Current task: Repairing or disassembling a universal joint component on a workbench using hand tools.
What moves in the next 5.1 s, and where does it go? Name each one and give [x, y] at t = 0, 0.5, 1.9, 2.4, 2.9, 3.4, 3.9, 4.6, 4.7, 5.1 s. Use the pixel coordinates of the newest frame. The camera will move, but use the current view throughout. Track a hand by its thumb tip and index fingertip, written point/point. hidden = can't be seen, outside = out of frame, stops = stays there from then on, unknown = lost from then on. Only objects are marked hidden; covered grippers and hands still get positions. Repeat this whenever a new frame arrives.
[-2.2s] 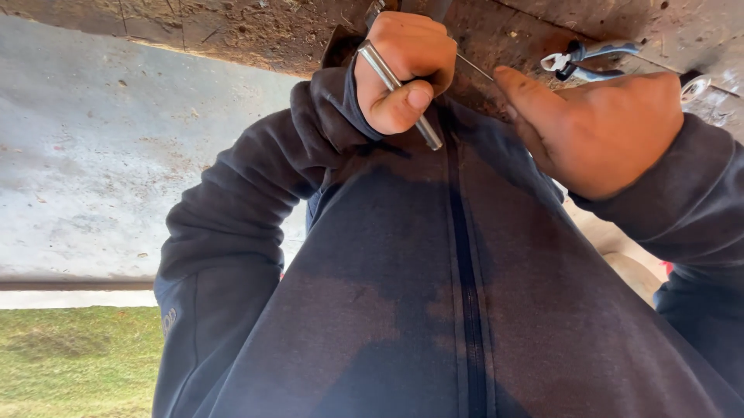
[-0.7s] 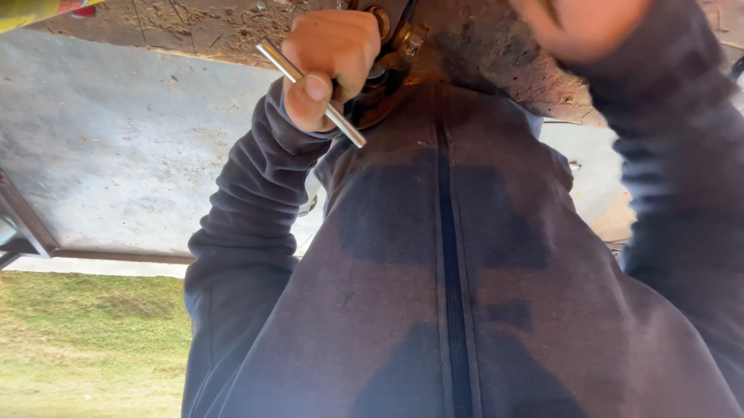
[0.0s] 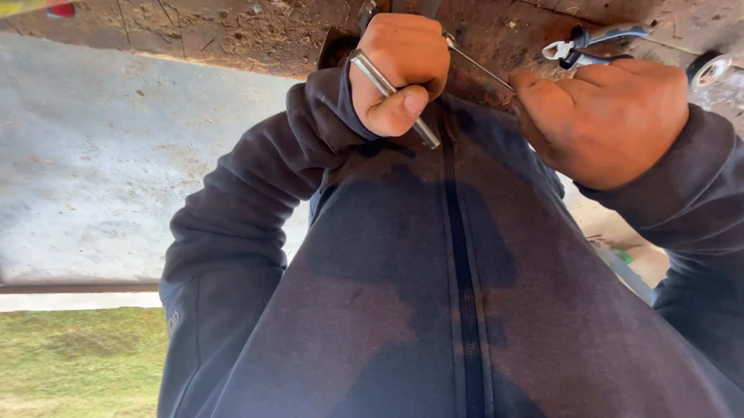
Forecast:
steel T-handle socket wrench: [395, 99] [398, 99] [408, 97] [404, 88] [397, 96] [435, 109] [407, 94] [413, 90] [404, 85] [407, 79]
small silver combination wrench: [491, 73] [477, 75] hidden hidden hidden [504, 67] [468, 58] [465, 10] [463, 12] hidden
left hand: [422, 102]/[413, 90] [424, 103]/[419, 87] [437, 93]/[432, 93] [426, 80]/[432, 87] [413, 85]/[424, 91] [465, 108]/[489, 69] [433, 97]/[483, 38] [443, 81]/[465, 67] [431, 79]/[459, 68] [424, 71]/[459, 62]
right hand: [526, 103]/[519, 75] [498, 101]/[532, 105] unknown

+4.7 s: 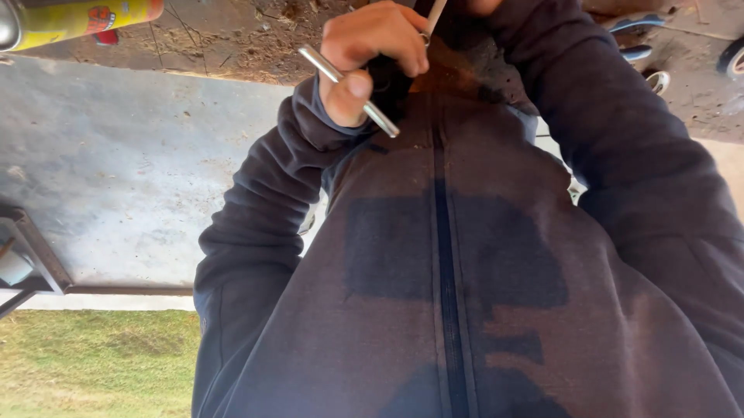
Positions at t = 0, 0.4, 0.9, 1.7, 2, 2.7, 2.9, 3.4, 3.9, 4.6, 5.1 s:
steel T-handle socket wrench: [349, 91] [347, 85] [382, 98] [369, 97] [380, 100] [368, 92] [376, 93] [364, 98] [351, 100] stops
small silver combination wrench: [436, 13] hidden hidden hidden [452, 60] [444, 51] [447, 55] [467, 48] outside [450, 65] [461, 35]
left hand: [364, 84]/[410, 70] [351, 77]/[406, 65] [405, 94]/[449, 43] [391, 99]/[435, 62] [398, 100]/[421, 83] [382, 90]/[396, 82] [395, 91]/[401, 81] [385, 89]/[375, 94] [368, 91]/[369, 98] [366, 99]/[373, 98] [366, 94]/[367, 96]

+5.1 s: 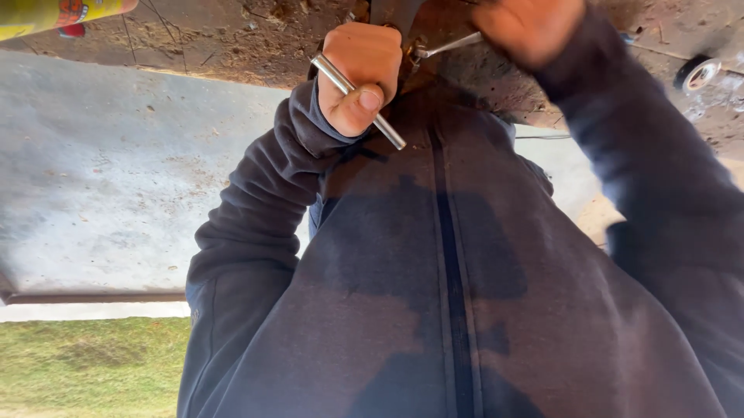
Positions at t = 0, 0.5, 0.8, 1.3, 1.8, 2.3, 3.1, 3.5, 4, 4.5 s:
steel T-handle socket wrench: [358, 101] [326, 91] [366, 109] [364, 102] [360, 104] [358, 105] [354, 105] [341, 100] [338, 100] [348, 108]
small silver combination wrench: [459, 43] [464, 61] [468, 74] [469, 76] [454, 84] [458, 78] [451, 89] [440, 87] [434, 66] [437, 70]
left hand: [379, 96]/[372, 98] [336, 85]/[354, 93] [385, 105]/[381, 100] [386, 99]/[381, 96] [382, 103]/[379, 98] [379, 103]/[376, 96] [368, 105]/[374, 100] [352, 102]/[368, 92] [352, 97]/[368, 91] [361, 108]/[371, 102]

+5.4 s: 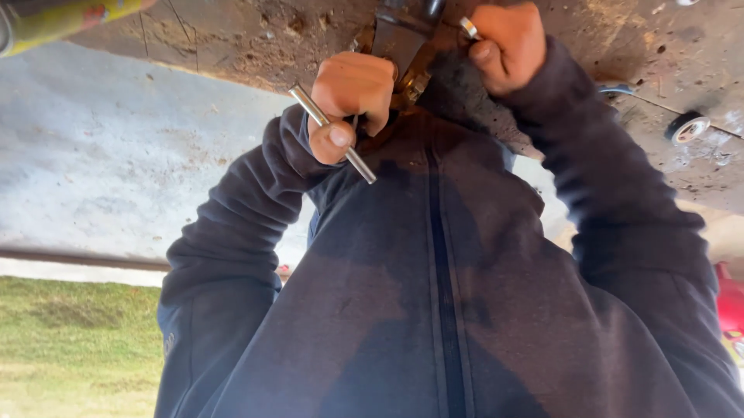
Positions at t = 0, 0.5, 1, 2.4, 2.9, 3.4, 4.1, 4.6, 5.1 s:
steel T-handle socket wrench: [334, 134] [373, 140] [370, 136] [362, 133] [360, 131] [350, 118] [351, 120] [350, 125] [342, 128]
small silver combination wrench: [470, 28] [436, 74] [433, 72] [431, 75] [429, 74] [461, 41] [424, 69] [424, 72] [415, 75]
left hand: [347, 130]/[363, 123] [393, 146]/[388, 125] [387, 149]/[388, 123] [381, 135]/[380, 119] [380, 138]/[380, 119] [370, 128]/[375, 115] [371, 126]/[375, 110] [368, 135]/[373, 115] [357, 138]/[371, 115]
right hand: [472, 52]/[469, 44] [467, 125]/[442, 63] [469, 126]/[446, 59] [461, 118]/[435, 61] [465, 121]/[443, 60] [465, 34]/[452, 26] [463, 114]/[442, 41] [464, 124]/[444, 48] [454, 112]/[439, 46]

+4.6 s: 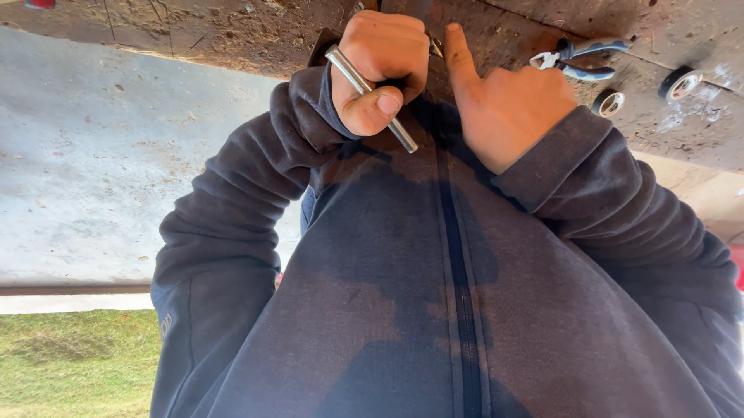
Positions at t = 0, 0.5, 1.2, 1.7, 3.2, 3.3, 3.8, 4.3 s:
steel T-handle socket wrench: [371, 99] [363, 102] [352, 101] [357, 98] [377, 104] [377, 105] [369, 99] [370, 99]
left hand: [395, 105]/[391, 91] [385, 107]/[390, 91] [366, 116]/[377, 93] [369, 110]/[380, 91] [395, 111]/[425, 75] [396, 113]/[434, 67] [390, 109]/[432, 60] [386, 110]/[434, 50]
right hand: [480, 102]/[459, 24] [471, 88]/[455, 20] [455, 100]/[444, 60] [442, 99]/[462, 88] [479, 98]/[476, 77] [471, 97]/[471, 82] [459, 93]/[476, 96] [451, 93]/[465, 92]

